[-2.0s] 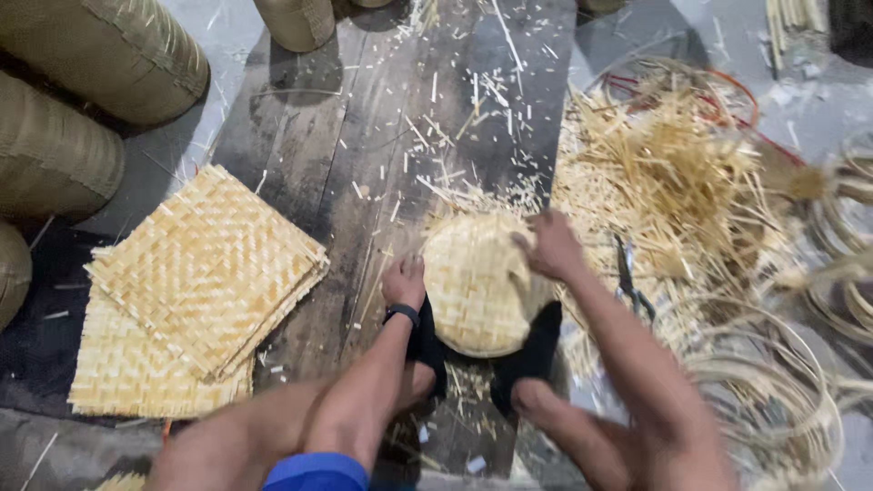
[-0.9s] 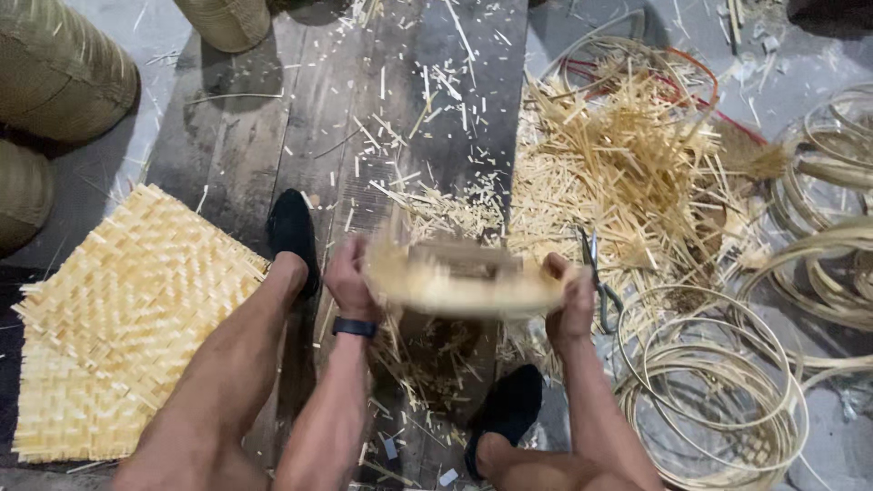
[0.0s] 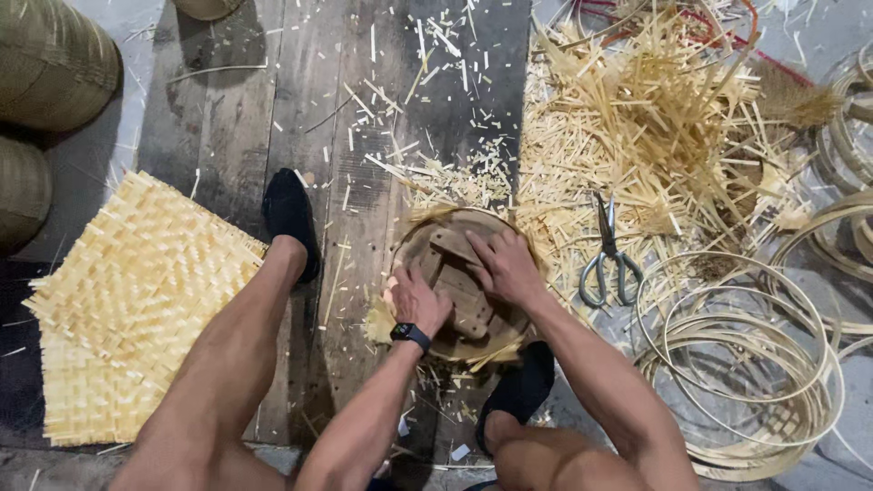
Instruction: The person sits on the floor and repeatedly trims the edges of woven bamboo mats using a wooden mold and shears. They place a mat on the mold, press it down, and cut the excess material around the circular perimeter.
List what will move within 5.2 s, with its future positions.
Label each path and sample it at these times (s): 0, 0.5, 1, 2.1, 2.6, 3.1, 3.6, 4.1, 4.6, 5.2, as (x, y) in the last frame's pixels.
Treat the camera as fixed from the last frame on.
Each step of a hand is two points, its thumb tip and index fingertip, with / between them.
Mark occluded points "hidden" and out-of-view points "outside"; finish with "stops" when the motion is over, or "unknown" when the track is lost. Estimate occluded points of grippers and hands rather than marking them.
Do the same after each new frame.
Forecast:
metal shears: (608, 252) (604, 237) (596, 280) (543, 269) (533, 256) (528, 259) (524, 257) (524, 248) (526, 249) (517, 241)
left hand: (442, 292)/(413, 256) (451, 284)/(424, 254) (511, 285)/(475, 239) (499, 315)/(484, 253) (488, 326)/(494, 266) (514, 289)/(458, 264) (503, 314)/(466, 266) (495, 330)/(475, 273) (478, 343)/(479, 284) (497, 266)/(434, 243)
right hand: (474, 267)/(469, 228) (574, 255)/(583, 245) (583, 314)/(596, 307) (544, 285)/(563, 271) (533, 272)/(559, 256) (532, 276)/(551, 254) (542, 271)/(546, 256) (527, 264)/(553, 254) (541, 268)/(559, 254) (540, 259)/(549, 246)

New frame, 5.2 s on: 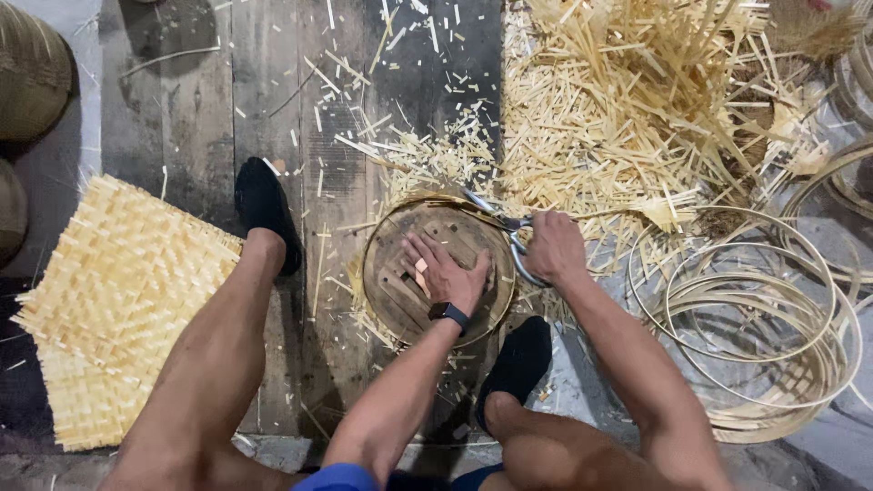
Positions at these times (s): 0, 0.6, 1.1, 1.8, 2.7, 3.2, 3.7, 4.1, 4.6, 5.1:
round woven bamboo tray: (438, 273) (431, 280) (435, 283) (436, 281) (430, 289) (433, 283) (436, 282) (440, 286) stops
round wooden mold: (438, 273) (431, 280) (435, 283) (436, 281) (430, 289) (433, 283) (436, 282) (440, 286) stops
metal shears: (510, 225) (522, 242) (524, 244) (513, 233) (526, 261) (528, 253) (525, 243) (527, 248) (535, 237) (579, 229)
left hand: (487, 254)/(421, 234) (482, 291)/(436, 238) (479, 313)/(455, 245) (464, 326)/(466, 259) (484, 283)/(429, 265) (483, 304)/(445, 263) (473, 321)/(454, 268) (465, 336)/(458, 279) (449, 343)/(457, 283) (462, 307)/(455, 290)
right hand: (534, 243)/(544, 228) (541, 254)/(547, 244) (544, 257)/(553, 248) (522, 250)/(539, 234) (534, 276)/(553, 270) (534, 264)/(558, 255) (530, 255)/(550, 247) (540, 261)/(559, 251) (536, 259)/(562, 246) (576, 250)/(602, 247)

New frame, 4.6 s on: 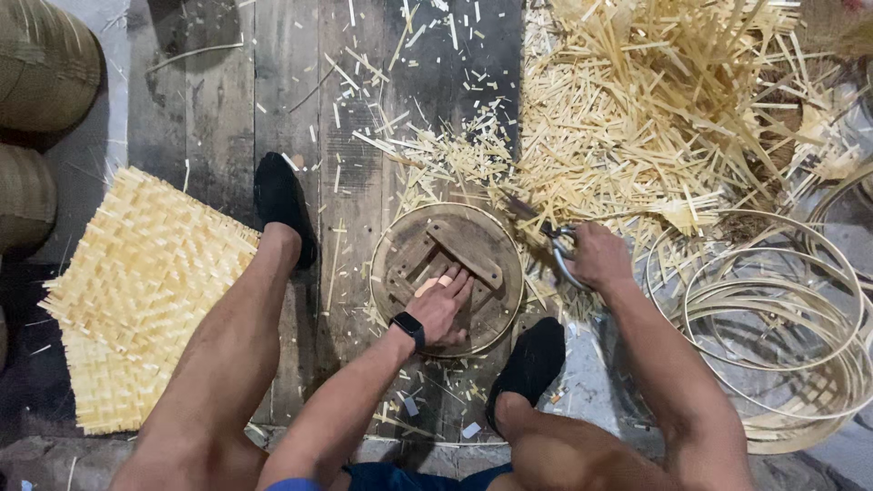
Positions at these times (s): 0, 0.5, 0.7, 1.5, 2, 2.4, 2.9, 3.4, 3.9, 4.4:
round woven bamboo tray: (447, 280) (449, 280) (456, 278) (448, 273) (439, 286) (441, 280) (454, 253) (453, 259) (459, 259) (432, 256)
round wooden mold: (447, 280) (447, 281) (454, 280) (448, 274) (444, 278) (448, 268) (462, 240) (461, 245) (467, 243) (452, 228)
metal shears: (550, 232) (595, 224) (603, 221) (595, 227) stops
left hand: (459, 335)/(468, 275) (473, 300)/(466, 283) (466, 207)/(467, 204) (430, 202)/(407, 212) (398, 221)/(386, 221) (382, 249)/(377, 260) (428, 294)/(421, 304) (435, 302)/(428, 318) (439, 300)/(442, 315) (413, 259)/(394, 272)
right hand: (550, 253)/(576, 241) (591, 246)/(618, 243) (584, 257)/(607, 244) (522, 266)/(529, 264) (517, 282)/(520, 282) (517, 279)/(518, 282) (533, 262)/(532, 259) (532, 264)/(531, 269) (530, 280)/(534, 283) (441, 274)/(463, 231)

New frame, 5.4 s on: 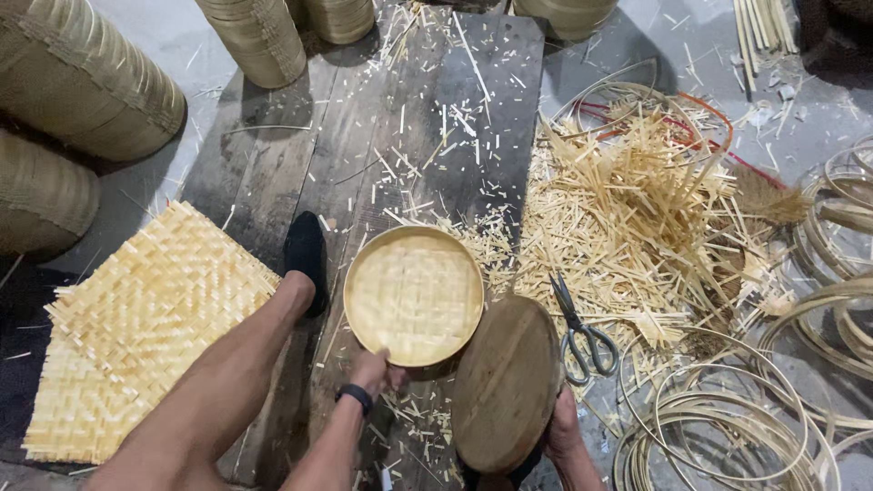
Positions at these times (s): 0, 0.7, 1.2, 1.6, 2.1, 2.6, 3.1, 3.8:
round woven bamboo tray: (413, 296) (446, 73) stops
round wooden mold: (507, 383) (488, 324) (457, 321) (454, 310) stops
square woven bamboo mat: (166, 304) (166, 304) (166, 304) (166, 304) (166, 304) (161, 301) (159, 300) (134, 259)
left hand: (388, 349)/(392, 353) (338, 280)/(334, 269) (237, 358)/(210, 346) (239, 358)/(203, 336) (246, 347)/(209, 321) (233, 344)/(206, 324) (196, 328)/(187, 332) (256, 310)/(200, 274)
right hand: (548, 385)/(529, 364) (544, 342)/(521, 330) (502, 369)/(497, 359) (479, 391)/(476, 388) (487, 387)/(482, 385) stops

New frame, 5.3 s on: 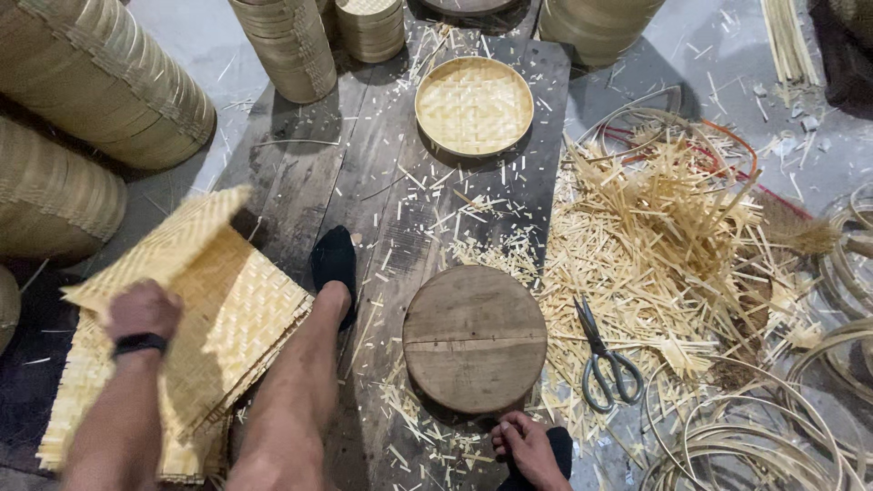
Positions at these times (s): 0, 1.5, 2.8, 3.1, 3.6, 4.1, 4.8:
square woven bamboo mat: (161, 256) (476, 335) (501, 330) (523, 353) (512, 336) (481, 347) (476, 350)
left hand: (167, 293)/(156, 307) (405, 321)/(398, 326) (440, 357)/(438, 354) (496, 413)/(497, 402) (471, 399)/(470, 389) (409, 354)/(397, 346) (409, 330)/(375, 305)
right hand: (503, 422)/(497, 423) (542, 355)/(543, 352) (487, 387)/(491, 345) (491, 394)/(494, 362) (480, 399)/(484, 362) (474, 395)/(480, 352) (703, 485)/(709, 480)

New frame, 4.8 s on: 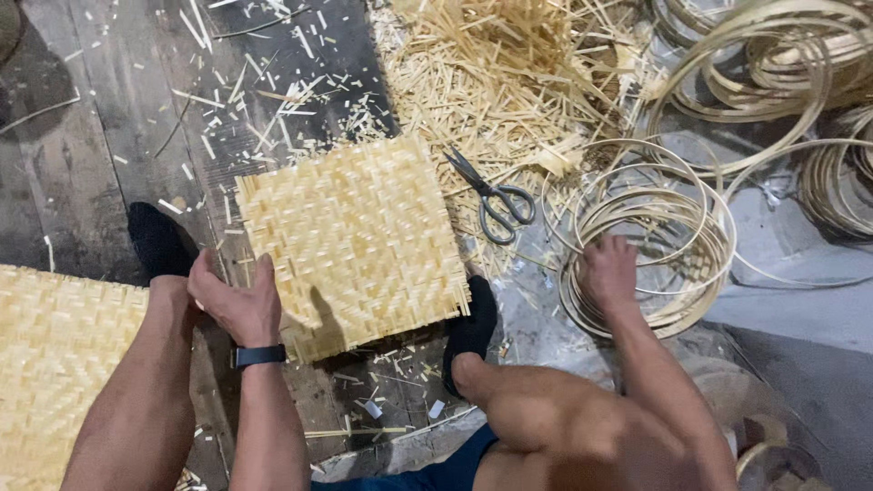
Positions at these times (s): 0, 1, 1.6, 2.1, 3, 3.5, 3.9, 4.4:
thin bamboo hoop: (647, 259) (390, 238) (383, 226) (372, 212) (352, 216) (356, 233) (353, 227) (363, 236)
left hand: (264, 258)/(205, 252) (229, 231)/(271, 234) (243, 256)/(273, 295) (246, 268)/(278, 305) (247, 266)/(240, 247) (280, 265)/(268, 256) (283, 262)/(272, 257) (288, 266)/(277, 261)
right hand: (584, 257)/(588, 251) (512, 173)/(491, 179) (506, 143)/(489, 177) (511, 158)/(482, 180) (446, 191)/(448, 177) (426, 210)/(430, 194) (423, 209)/(433, 201) (434, 212)/(442, 206)

